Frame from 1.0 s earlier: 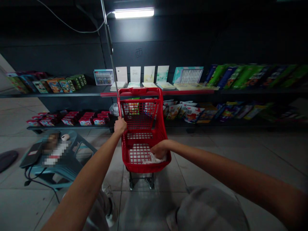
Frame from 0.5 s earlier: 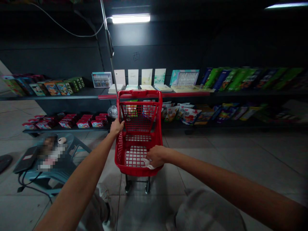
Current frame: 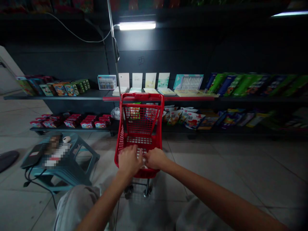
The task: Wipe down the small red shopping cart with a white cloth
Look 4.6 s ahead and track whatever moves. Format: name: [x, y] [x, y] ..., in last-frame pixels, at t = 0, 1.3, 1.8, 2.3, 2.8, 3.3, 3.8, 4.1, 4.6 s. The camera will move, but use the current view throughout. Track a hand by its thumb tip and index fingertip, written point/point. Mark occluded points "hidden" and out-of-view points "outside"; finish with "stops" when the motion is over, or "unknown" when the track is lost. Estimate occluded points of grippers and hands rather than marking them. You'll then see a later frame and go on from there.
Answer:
small red shopping cart: [140, 136] [144, 138] [152, 137] [152, 135] [155, 133] [155, 130] [156, 130] [154, 130] [149, 131]
white cloth: [144, 162] [167, 128] [171, 129] [176, 130] [156, 137] [165, 134] [202, 127] [180, 128] [176, 129]
left hand: [140, 149]/[138, 149] [120, 152]/[120, 157] [137, 159]/[132, 162] [136, 155]/[129, 159] [136, 152]/[130, 154] [136, 149]/[130, 153] [141, 149]/[140, 146] [142, 147]/[137, 150] [129, 142]/[128, 146]
right hand: [146, 162]/[148, 160] [167, 130]/[168, 128] unknown

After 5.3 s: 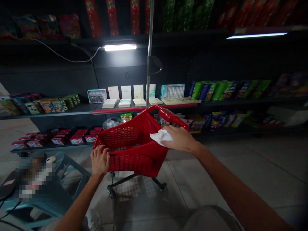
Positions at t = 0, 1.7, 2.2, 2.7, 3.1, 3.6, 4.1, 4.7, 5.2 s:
small red shopping cart: [135, 144] [126, 148] [129, 144] [129, 143] [127, 143] [127, 143] [126, 144] [116, 145] [115, 143]
white cloth: [161, 137] [148, 128] [162, 120] [128, 160] [140, 139] [135, 146] [147, 130] [146, 131] [140, 92]
left hand: [109, 153]/[110, 151] [113, 148]/[113, 157] [110, 144]/[115, 148] [109, 143]/[114, 149] [109, 142]/[114, 144] [104, 140]/[109, 143] [99, 135]/[104, 132] [123, 143]/[123, 139] [107, 140]/[111, 137]
right hand: [164, 139]/[164, 132] [153, 129]/[152, 128] [168, 121]/[165, 119] [137, 167]/[128, 158] [148, 144]/[141, 140] [147, 144]/[139, 141] [156, 132]/[153, 128] [150, 141]/[147, 132] [145, 91]/[142, 84]

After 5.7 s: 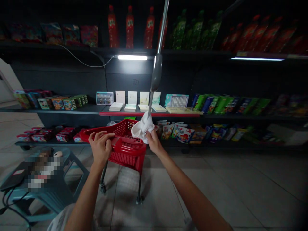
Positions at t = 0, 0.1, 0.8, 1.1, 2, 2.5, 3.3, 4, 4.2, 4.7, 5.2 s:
small red shopping cart: [121, 144] [121, 144] [128, 142] [129, 142] [127, 142] [127, 143] [128, 142] [130, 139] [131, 138] [131, 135] [133, 133]
white cloth: [143, 128] [142, 129] [116, 133] [117, 139] [126, 145] [134, 144] [125, 144] [155, 142] [140, 140] [134, 136] [149, 135]
left hand: [109, 139]/[115, 135] [107, 138]/[113, 135] [128, 149]/[133, 143] [122, 142]/[115, 131] [114, 145]/[110, 141] [112, 144]/[108, 141] [113, 143]/[109, 139] [116, 137]/[112, 134] [117, 137]/[113, 133] [120, 133]/[116, 130] [120, 132]/[116, 129]
right hand: [146, 131]/[145, 125] [145, 133]/[143, 128] [120, 148]/[117, 145] [124, 146]/[119, 144] [132, 146]/[130, 140] [142, 147]/[137, 141] [131, 145]/[128, 141] [157, 142]/[156, 140] [144, 140]/[143, 139] [139, 136]/[137, 133] [153, 136]/[150, 131]

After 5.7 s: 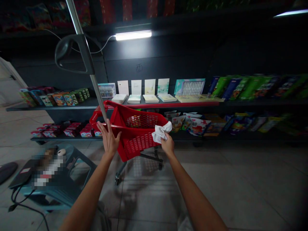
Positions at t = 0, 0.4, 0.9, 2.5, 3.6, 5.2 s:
white cloth: [162, 132] [167, 131] [167, 131] [154, 135] [164, 137] [149, 146]
left hand: [121, 132]/[108, 121] [117, 140]/[98, 132] [119, 144]/[112, 137] [126, 138]/[121, 133] [125, 138]/[118, 134] [125, 139]/[118, 135]
right hand: [162, 138]/[163, 132] [166, 135]/[169, 134] [166, 134]/[169, 133] [147, 137]/[150, 134] [162, 139]/[168, 134] [142, 148]/[145, 146]

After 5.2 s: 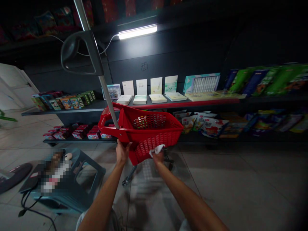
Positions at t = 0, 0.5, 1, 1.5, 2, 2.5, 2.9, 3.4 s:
small red shopping cart: [143, 132] [143, 133] [143, 134] [141, 134] [139, 135] [137, 135] [132, 137] [127, 139]
white cloth: [157, 150] [152, 149] [147, 147] [160, 133] [169, 135] [161, 140] [153, 146] [145, 155]
left hand: [131, 143]/[123, 138] [129, 142]/[122, 139] [121, 141]/[121, 141] [119, 142]/[119, 142] [117, 142]/[116, 141] [117, 145]/[107, 144] [130, 147]/[121, 146] [125, 145]/[114, 146]

